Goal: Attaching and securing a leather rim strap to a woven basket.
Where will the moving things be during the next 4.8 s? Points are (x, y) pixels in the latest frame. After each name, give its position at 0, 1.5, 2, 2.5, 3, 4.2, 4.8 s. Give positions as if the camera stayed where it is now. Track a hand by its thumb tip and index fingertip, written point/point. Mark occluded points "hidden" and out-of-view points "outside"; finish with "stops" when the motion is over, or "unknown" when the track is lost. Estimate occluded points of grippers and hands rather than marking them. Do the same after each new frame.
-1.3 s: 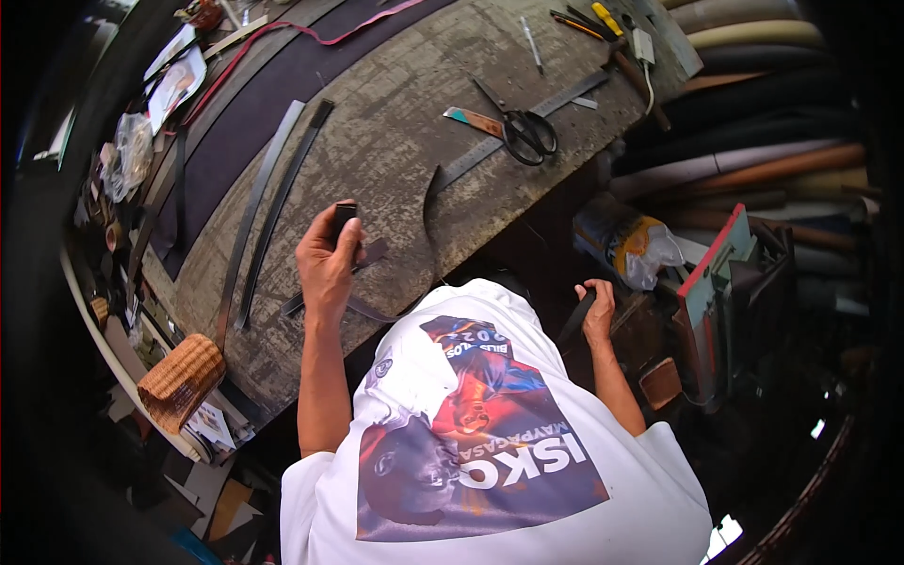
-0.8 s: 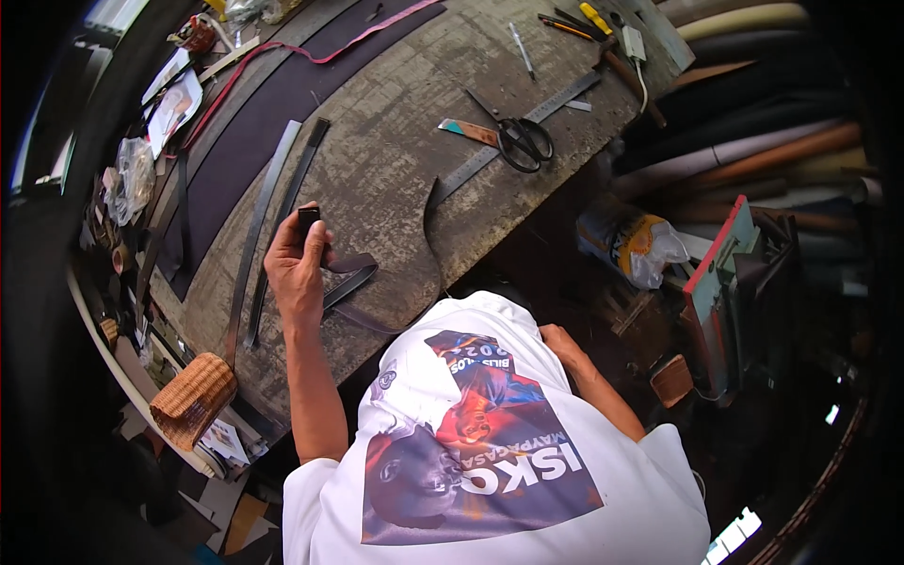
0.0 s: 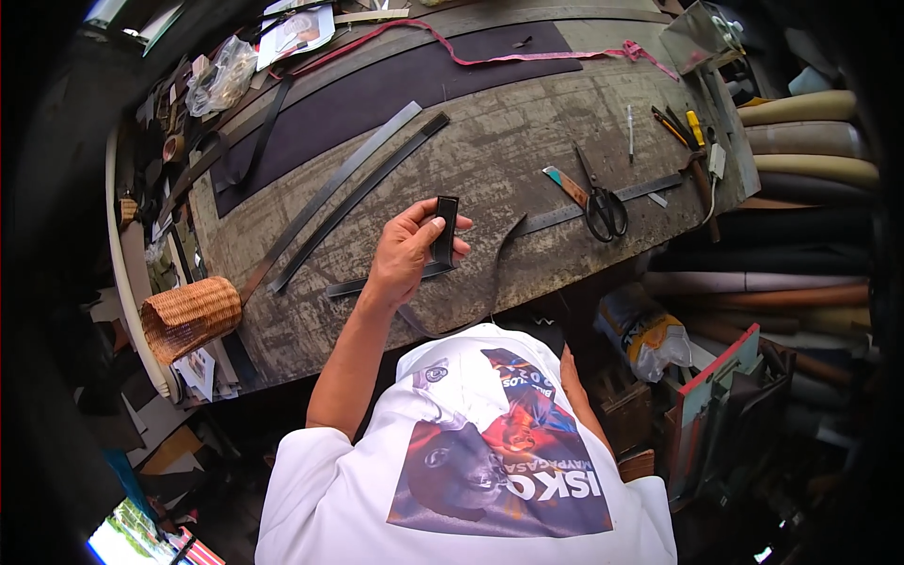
black leather strap: (435, 264) (364, 265) (369, 260) (373, 254) (374, 250) (393, 213) (397, 212)
blue lighter: hidden (441, 243) (434, 250) (440, 245) (442, 229) (438, 215) (454, 199)
left hand: (441, 217)/(454, 204) (378, 263)/(375, 229) (384, 265)/(376, 234) (388, 259)/(381, 228) (387, 254)/(380, 219) (391, 231)/(406, 199) (395, 227)/(414, 202)
right hand: (557, 369)/(557, 360) (438, 262)/(431, 244) (405, 254)/(422, 248) (408, 247)/(423, 244) (401, 253)/(421, 229) (408, 220)/(436, 219) (419, 224)/(446, 206)

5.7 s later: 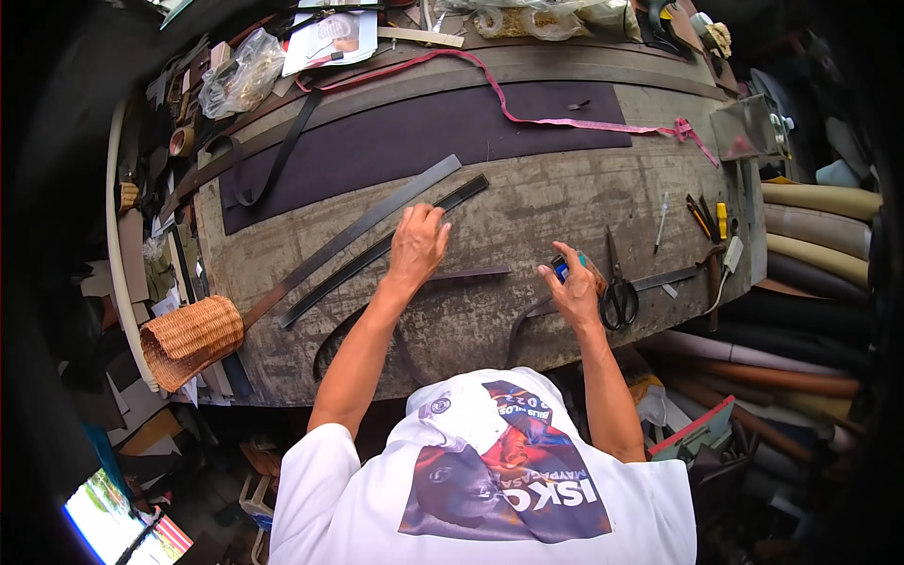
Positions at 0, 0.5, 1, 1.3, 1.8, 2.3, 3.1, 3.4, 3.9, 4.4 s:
black leather strap: (379, 247) (387, 290) (373, 347) (375, 344) (375, 342) (456, 309) (369, 344) (370, 346) (333, 283) (353, 302)
blue lighter: (562, 267) (533, 285) (506, 321) (506, 321) (529, 308) (507, 335) (492, 328) (513, 329) (626, 265) (598, 335)
left hand: (445, 232)/(438, 209) (479, 240)/(475, 214) (469, 320)/(465, 291) (470, 319)/(468, 291) (474, 328)/(472, 294) (457, 323)/(473, 298) (466, 324)/(477, 297) (468, 332)/(480, 307) (252, 281)/(240, 248) (521, 303)/(517, 280)
right hand: (545, 268)/(558, 242) (518, 284)/(528, 278) (485, 322)/(499, 320) (488, 323)/(500, 321) (493, 316)/(492, 307) (470, 347)/(502, 331) (469, 332)/(495, 331) (477, 335)/(497, 309) (587, 276)/(599, 246) (587, 330)/(598, 325)

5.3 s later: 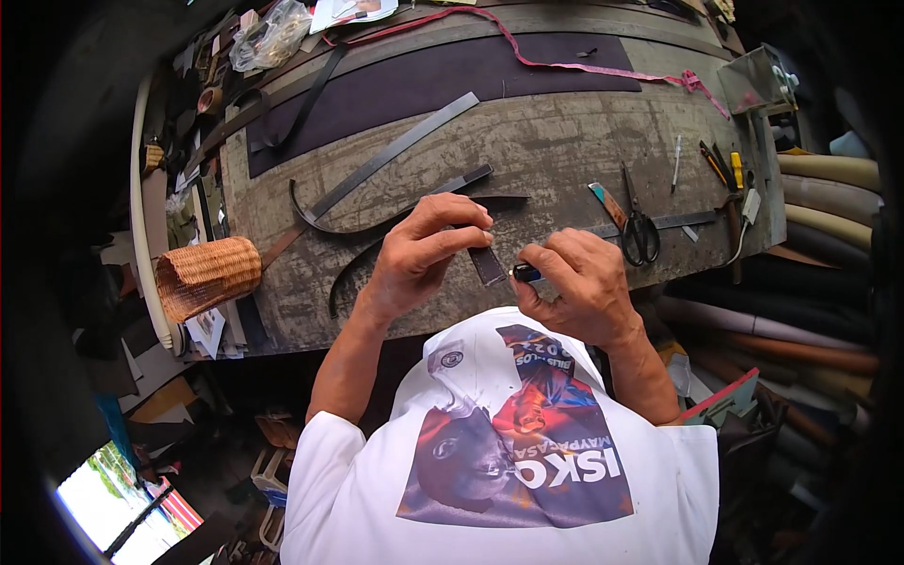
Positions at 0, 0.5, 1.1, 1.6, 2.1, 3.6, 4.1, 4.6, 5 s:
black leather strap: (484, 263) (499, 258) (510, 254) (515, 251) (515, 255) (488, 258) (551, 246) (466, 268) (464, 271)
blue lighter: (527, 273) (529, 271) (537, 297) (567, 261) (549, 264) (579, 258) (731, 224) (600, 234) (602, 241)
left hand: (469, 247)/(490, 238) (482, 243)/(502, 232) (483, 237)/(508, 228) (484, 241)/(512, 228) (485, 245)/(513, 231) (508, 267)/(531, 240) (387, 317)/(402, 301) (336, 322)/(344, 316) (323, 313)/(331, 318)
right hand: (522, 280)/(530, 257) (531, 277)/(535, 254) (530, 273)/(531, 242) (533, 295)/(564, 237) (546, 274)/(555, 250) (549, 267)/(559, 220) (710, 215)/(710, 224) (585, 235)/(594, 246) (586, 242)/(595, 252)

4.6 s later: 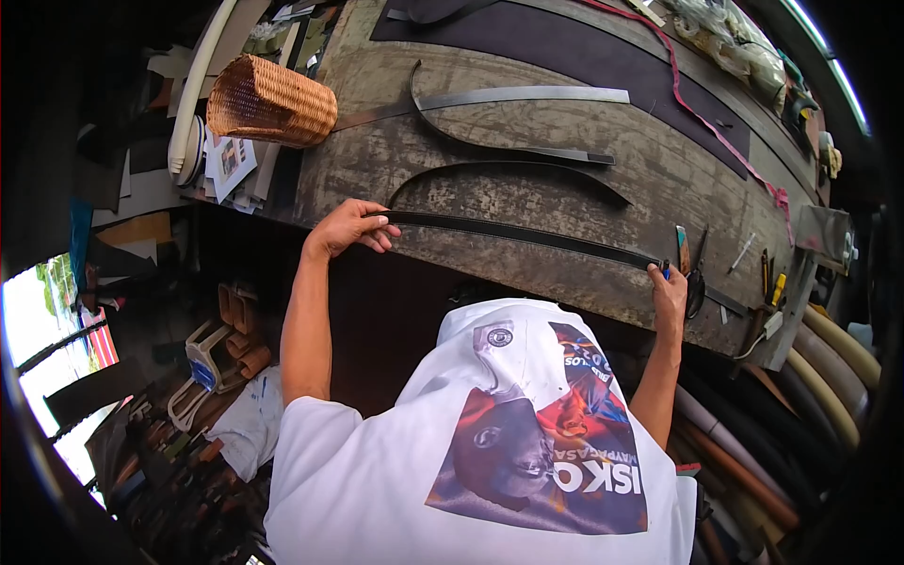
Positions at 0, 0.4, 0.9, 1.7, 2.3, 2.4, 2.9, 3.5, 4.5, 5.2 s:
woven wicker basket: (273, 103) (273, 103) (273, 103) (273, 103) (273, 103) (273, 103) (270, 96) (381, 182) (340, 249) (433, 136)
black leather strap: (525, 236) (520, 238) (498, 232) (509, 232) (509, 232) (509, 232) (509, 232) (509, 232) (509, 232) (467, 365)
left hand: (388, 218)/(396, 218) (379, 202)/(384, 213) (384, 211)/(382, 213) (392, 189)/(381, 178) (399, 157)/(405, 141) (342, 152)/(343, 128) (227, 114)/(228, 98) (250, 155)/(245, 111) (249, 260)/(249, 238) (357, 155)/(370, 115)
right hand: (653, 264)/(656, 277) (648, 270)/(650, 283) (641, 274)/(655, 272) (578, 396)/(576, 380) (552, 350)/(548, 334) (539, 327)/(535, 314) (561, 353)/(560, 346) (585, 363)/(588, 348) (628, 285)/(645, 279) (530, 450)/(523, 447)

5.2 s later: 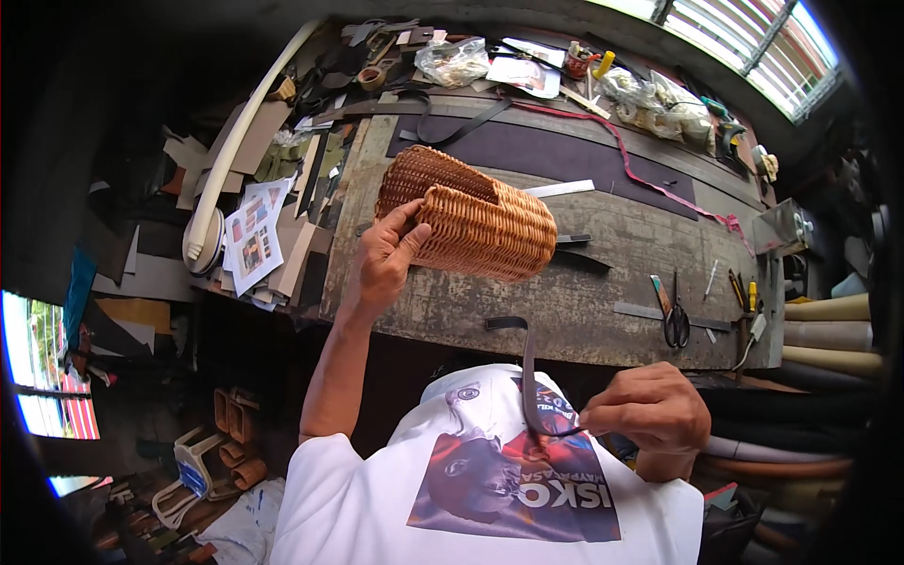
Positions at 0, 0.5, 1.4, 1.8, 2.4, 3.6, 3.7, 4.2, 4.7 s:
woven wicker basket: (470, 219) (596, 311) (579, 313) (586, 304) stops
black leather strap: (528, 379) (550, 271) (557, 291) (560, 275) (571, 263) (563, 259) (566, 257) (573, 254) (563, 260)
left hand: (426, 227)/(428, 201) (565, 282)/(570, 254) (562, 304)/(568, 273) (572, 287)/(569, 255) (576, 269)/(571, 253) (577, 264)/(570, 237) (578, 265)/(573, 239) (573, 265)/(572, 244) (570, 268)/(569, 246)
right hand: (601, 416)/(597, 407) (571, 260)/(578, 246) (582, 275)/(576, 268) (592, 253)/(585, 252) (601, 241)/(593, 241) (602, 237)/(594, 236) (603, 236)/(595, 234) (600, 243)/(593, 236) (594, 243)/(589, 238)

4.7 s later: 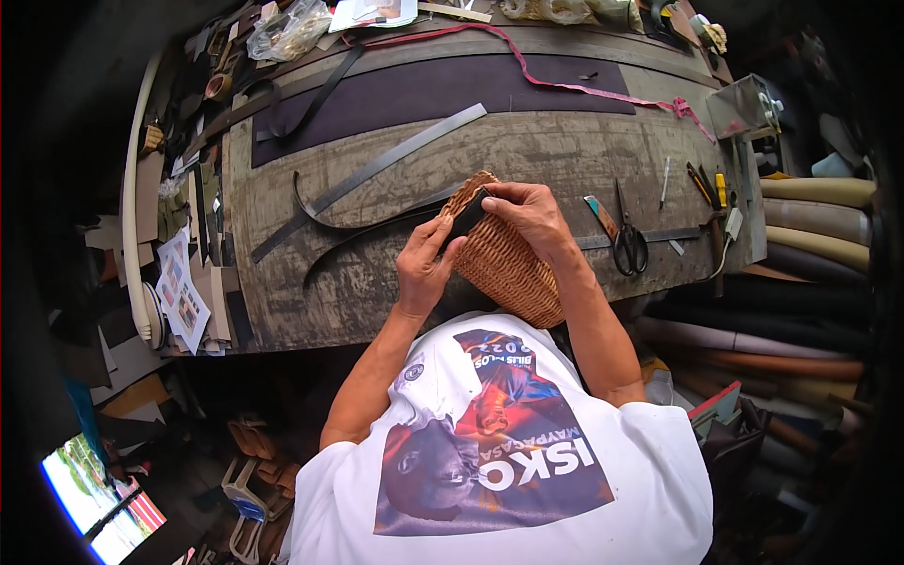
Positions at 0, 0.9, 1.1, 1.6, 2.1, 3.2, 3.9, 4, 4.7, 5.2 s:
woven wicker basket: (504, 258) (507, 267) (504, 270) (500, 282) (512, 280) (498, 284) (546, 295) (550, 298) (521, 268) (519, 276)
black leather strap: (466, 219) (471, 225) (474, 232) (467, 256) (484, 256) (520, 325) (613, 298) (617, 298) (537, 331) (530, 342)
left hand: (464, 240)/(454, 217) (473, 229)/(472, 227) (474, 233)/(473, 228) (475, 274)/(475, 254) (480, 278)/(475, 240) (494, 342)/(517, 317) (573, 359)/(589, 333) (579, 361)/(596, 335) (480, 249)/(492, 216) (481, 261)/(495, 228)
right hand: (487, 201)/(484, 191) (486, 205)/(477, 215) (481, 209)/(475, 217) (481, 229)/(476, 238) (553, 197)/(537, 210) (564, 262)/(562, 249) (598, 287)/(606, 266) (602, 286)/(608, 265) (562, 231)/(558, 212) (558, 240)/(554, 222)

